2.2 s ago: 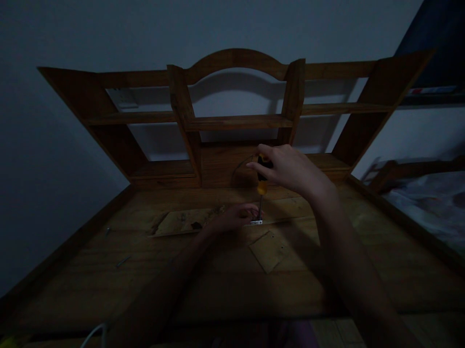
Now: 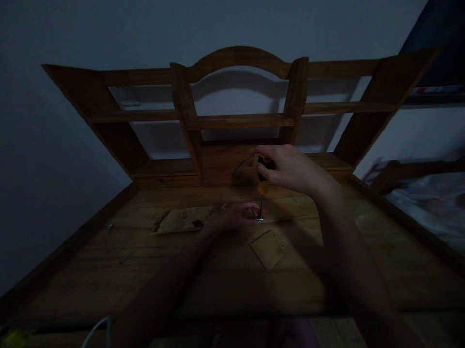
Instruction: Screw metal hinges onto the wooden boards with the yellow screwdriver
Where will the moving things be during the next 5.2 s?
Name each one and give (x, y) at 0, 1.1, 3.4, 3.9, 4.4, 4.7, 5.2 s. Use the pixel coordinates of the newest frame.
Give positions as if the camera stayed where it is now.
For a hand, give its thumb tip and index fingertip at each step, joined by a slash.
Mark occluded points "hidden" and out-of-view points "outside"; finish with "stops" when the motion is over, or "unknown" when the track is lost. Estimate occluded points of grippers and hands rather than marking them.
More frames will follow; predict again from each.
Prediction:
yellow and black screwdriver: (264, 186) (264, 184) hidden (339, 261) (336, 244) (336, 238) (337, 238)
left hand: (261, 224)/(265, 215) (262, 222)/(265, 215) (257, 216)/(259, 215) (243, 222)/(243, 220) (257, 224)/(258, 217) (258, 223)/(262, 222) (260, 225)/(264, 220)

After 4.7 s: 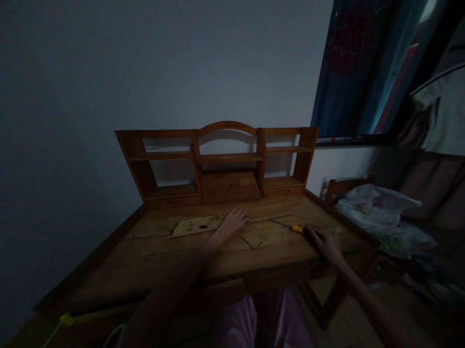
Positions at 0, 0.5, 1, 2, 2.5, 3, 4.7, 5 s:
left hand: (246, 223)/(249, 222) (247, 224)/(250, 221) (244, 224)/(245, 207) (241, 225)/(246, 216) (241, 224)/(243, 214) (242, 224)/(244, 216) (239, 217)/(244, 220) (240, 218)/(244, 221)
right hand: (311, 230)/(306, 227) (316, 231)/(316, 220) (260, 220)/(256, 219) (254, 222)/(257, 220) (253, 247)/(259, 222) unknown

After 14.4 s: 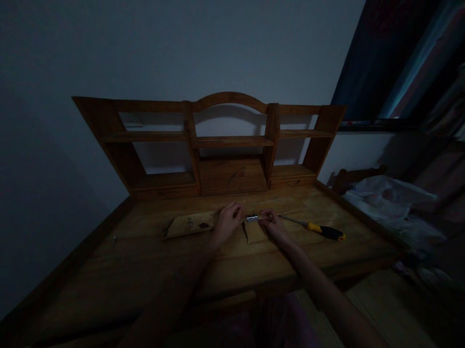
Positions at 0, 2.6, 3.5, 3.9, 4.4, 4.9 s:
yellow and black screwdriver: (315, 227) hidden (267, 190) (258, 191) (254, 195) (254, 196)
left hand: (243, 209)/(246, 211) (251, 223)/(251, 228) (252, 224)/(252, 231) stops

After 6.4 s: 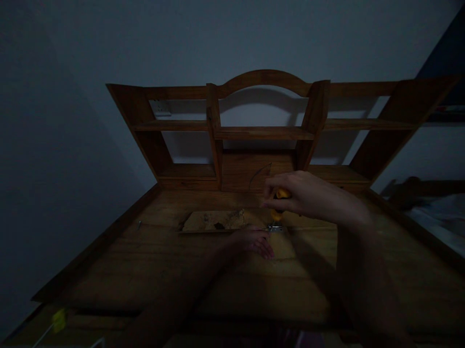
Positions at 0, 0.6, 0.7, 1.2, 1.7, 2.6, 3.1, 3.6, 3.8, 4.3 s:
yellow and black screwdriver: (276, 213) (276, 199) stops
left hand: (273, 234)/(271, 243) (275, 239)/(263, 243) (276, 241)/(265, 244) (274, 239)/(266, 242) (273, 244)/(274, 243) (273, 254)/(278, 242) unknown
right hand: (261, 203)/(270, 202) (269, 181)/(269, 180) (275, 182)/(269, 179) (273, 181)/(272, 175) (273, 181)/(271, 175) (271, 184)/(267, 172) (267, 183)/(270, 181) (264, 175)/(273, 182) (272, 171)/(275, 184) (272, 174)/(270, 179)

